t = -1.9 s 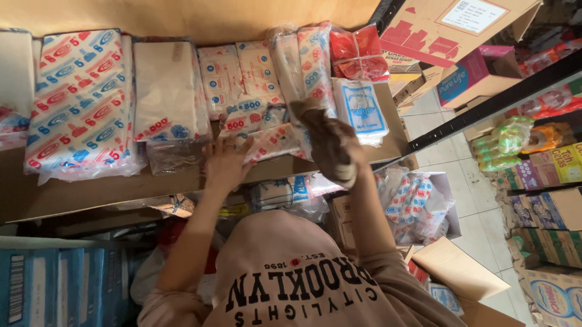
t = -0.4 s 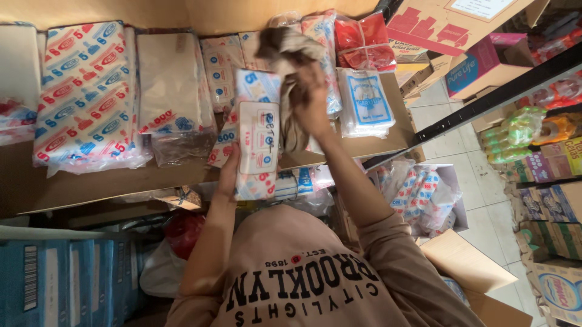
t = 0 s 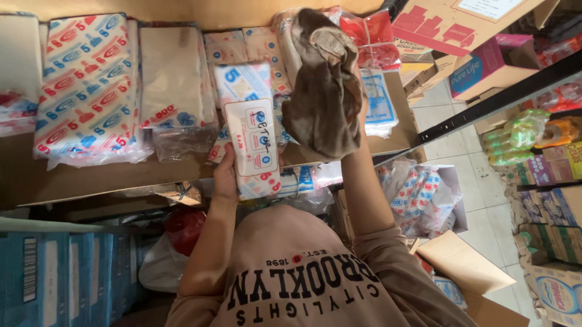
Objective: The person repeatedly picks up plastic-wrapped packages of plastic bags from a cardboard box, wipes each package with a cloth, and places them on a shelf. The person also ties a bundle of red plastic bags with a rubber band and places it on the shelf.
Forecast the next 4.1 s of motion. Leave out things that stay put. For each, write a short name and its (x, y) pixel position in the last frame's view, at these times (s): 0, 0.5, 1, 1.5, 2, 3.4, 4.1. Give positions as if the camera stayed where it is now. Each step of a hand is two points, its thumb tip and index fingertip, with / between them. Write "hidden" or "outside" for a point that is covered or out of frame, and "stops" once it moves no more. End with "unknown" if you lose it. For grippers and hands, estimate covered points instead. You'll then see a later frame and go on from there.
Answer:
brown wiping cloth: (323, 86) (253, 164) (305, 144) (347, 140) (353, 145) (362, 148) (362, 116)
plastic bag pack printed 5 with white label: (249, 130) (231, 107) (236, 114) (258, 119) (281, 114) (287, 129) (296, 126)
crumpled plastic bag pack printed 500: (219, 148) (219, 148) (219, 148) (219, 148) (219, 148) (246, 99) (261, 113)
left hand: (227, 144)/(254, 136) (216, 151)/(236, 139) (211, 141)/(230, 128) (227, 144)/(251, 132) (271, 130)/(270, 103) (248, 112)/(243, 98) (282, 151)/(263, 130)
right hand: (331, 85)/(329, 67) (250, 195)/(240, 182) (300, 169)/(296, 159) (348, 154)/(348, 133) (358, 155)/(360, 135) (372, 153)/(374, 136) (378, 120)/(385, 103)

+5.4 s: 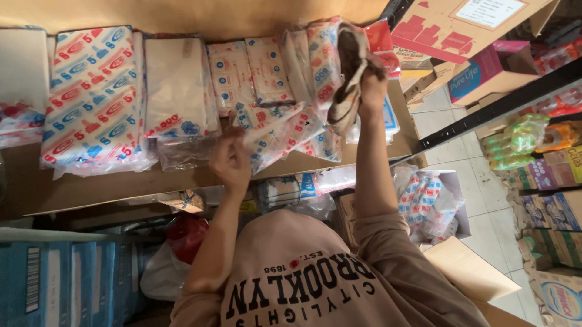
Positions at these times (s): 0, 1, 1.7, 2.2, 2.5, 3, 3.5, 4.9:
brown wiping cloth: (350, 77) (312, 118) (365, 127) (386, 124) (390, 123) (330, 162) (326, 155) (340, 173)
plastic bag pack printed 5 with white label: (277, 138) (279, 147) (292, 142) (291, 110) (303, 59) (307, 62) (301, 62) (317, 63)
left hand: (240, 139)/(242, 137) (247, 139)/(251, 144) (290, 141)/(274, 122) (281, 110)/(270, 104) (298, 63)/(284, 63) (301, 63)/(288, 64) (295, 64)/(280, 61) (360, 143)/(354, 116)
right hand: (365, 68)/(360, 55) (313, 126)/(307, 110) (377, 122)/(378, 109) (397, 121)/(400, 107) (402, 120)/(405, 108) (318, 132)/(315, 102) (319, 127)/(322, 101) (358, 145)/(363, 130)

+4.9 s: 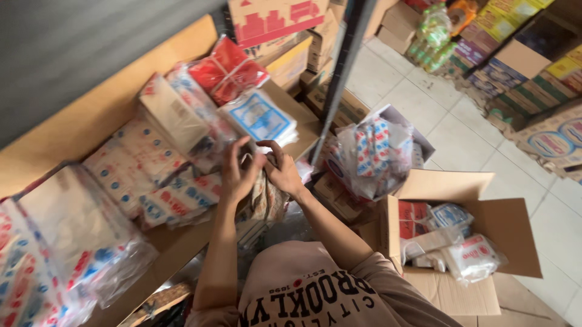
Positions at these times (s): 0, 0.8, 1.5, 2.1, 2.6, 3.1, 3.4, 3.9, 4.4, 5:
brown wiping cloth: (262, 195) (266, 204) hidden hidden hidden hidden hidden hidden (325, 136) (325, 136)
wide plastic bag pack printed 500 with white back: hidden hidden (406, 169) (385, 177) (382, 177) (383, 180) (396, 186) (434, 154) (415, 138) (282, 183)
narrow plastic bag pack printed 500: hidden hidden (421, 158) (407, 161) (401, 162) (400, 175) (421, 186) (464, 168) (443, 149) (388, 140)
long plastic bag pack printed 500: hidden hidden hidden hidden hidden hidden (425, 220) (449, 213) (459, 196) (381, 161)
clear empty plastic wrapper: (250, 156) (362, 173) (361, 175) (361, 175) (361, 175) (361, 175) (361, 175) (361, 175) hidden hidden
left hand: (263, 157)/(244, 136) (315, 174)/(275, 172) (427, 188)/(426, 176) (399, 184)/(395, 186) (391, 188)/(381, 189) (393, 191)/(385, 195) (404, 198)/(395, 194) (433, 153)/(428, 151) (415, 140)/(408, 136) (274, 194)/(268, 192)
right hand: (263, 161)/(260, 143) (411, 191)/(406, 179) (423, 186)/(419, 183) (402, 181)/(414, 174) (396, 187)/(410, 178) (394, 195)/(405, 189) (414, 203)/(416, 204) (457, 184)/(458, 180) (454, 169)/(441, 158) (388, 170)/(387, 146)

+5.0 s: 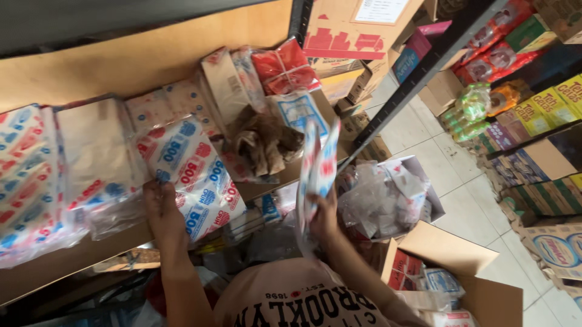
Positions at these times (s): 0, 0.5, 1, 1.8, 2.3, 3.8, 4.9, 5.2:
brown wiping cloth: (264, 143) (264, 143) (258, 137) (196, 136) (220, 177) (268, 183) (195, 194) (220, 160)
wide plastic bag pack printed 500 with white back: (193, 177) (219, 160) (209, 160) (212, 178) (220, 161) (214, 161) (225, 165) (208, 189)
narrow plastic bag pack printed 500: (321, 165) (275, 91) (284, 106) stops
long plastic bag pack printed 500: (307, 186) (298, 142) (301, 149) stops
left hand: (170, 185)/(165, 181) (208, 165)/(199, 156) (201, 179)/(185, 161) (230, 208)/(221, 197) (232, 206)/(226, 202) (211, 184)/(183, 177) (209, 218)/(198, 213) (209, 219)/(198, 214)
right hand: (312, 198)/(322, 173) (276, 110)/(293, 79) (260, 151)/(243, 123) (196, 150)/(180, 134) (218, 198)/(197, 181) (268, 188)/(265, 172) (200, 210)/(187, 196) (216, 173)/(205, 155)

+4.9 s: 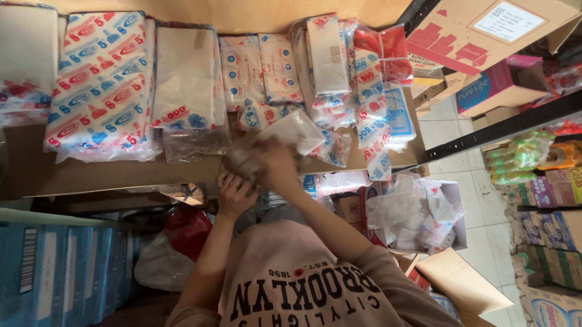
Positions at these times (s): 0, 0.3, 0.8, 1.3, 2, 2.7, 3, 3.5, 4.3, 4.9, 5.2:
brown wiping cloth: (255, 156) (285, 131) (262, 149) (298, 125) (327, 140) (329, 140) (328, 141) (327, 140) (331, 155) (323, 136) (329, 142)
wide plastic bag pack printed 500 with white back: (289, 138) (266, 156) (287, 140) (269, 154) (275, 151) (280, 147) (249, 53) (237, 69) (242, 70) stops
left hand: (262, 184)/(254, 176) (261, 185)/(253, 177) (252, 184)/(252, 177) (253, 184)/(254, 176) (254, 184)/(255, 177) (258, 159)/(258, 153) (221, 57)/(218, 41) (247, 105)/(249, 91) (358, 125)/(345, 112) (377, 112)/(340, 97) (366, 107)/(357, 110)
right hand: (258, 173)/(252, 157) (280, 143)/(277, 123) (255, 160)/(247, 143) (295, 136)/(292, 114) (330, 152)/(329, 133) (326, 155)/(327, 133) (324, 154)/(326, 133) (325, 154)/(327, 133) (321, 149)/(331, 136) (323, 147)/(333, 137) (328, 146)/(335, 138)

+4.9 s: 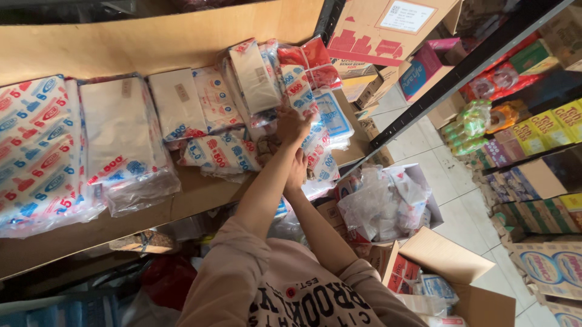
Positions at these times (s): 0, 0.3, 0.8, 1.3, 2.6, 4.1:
brown wiping cloth: (271, 150) (276, 155) (280, 161) (206, 191) (227, 164) (231, 138)
narrow plastic bag pack printed 500: (303, 104) (304, 106) (234, 175) (203, 210) (208, 198) (207, 190)
left hand: (314, 114)/(277, 109) (304, 112)/(298, 117) (204, 181)/(198, 177) (200, 210)/(195, 198) (200, 208)/(196, 200) (208, 224)/(211, 221)
right hand: (274, 161)/(281, 148) (276, 158)/(281, 149) (273, 167)/(272, 157) (223, 197)/(211, 185) (228, 175)/(213, 162) (231, 144)/(220, 134)

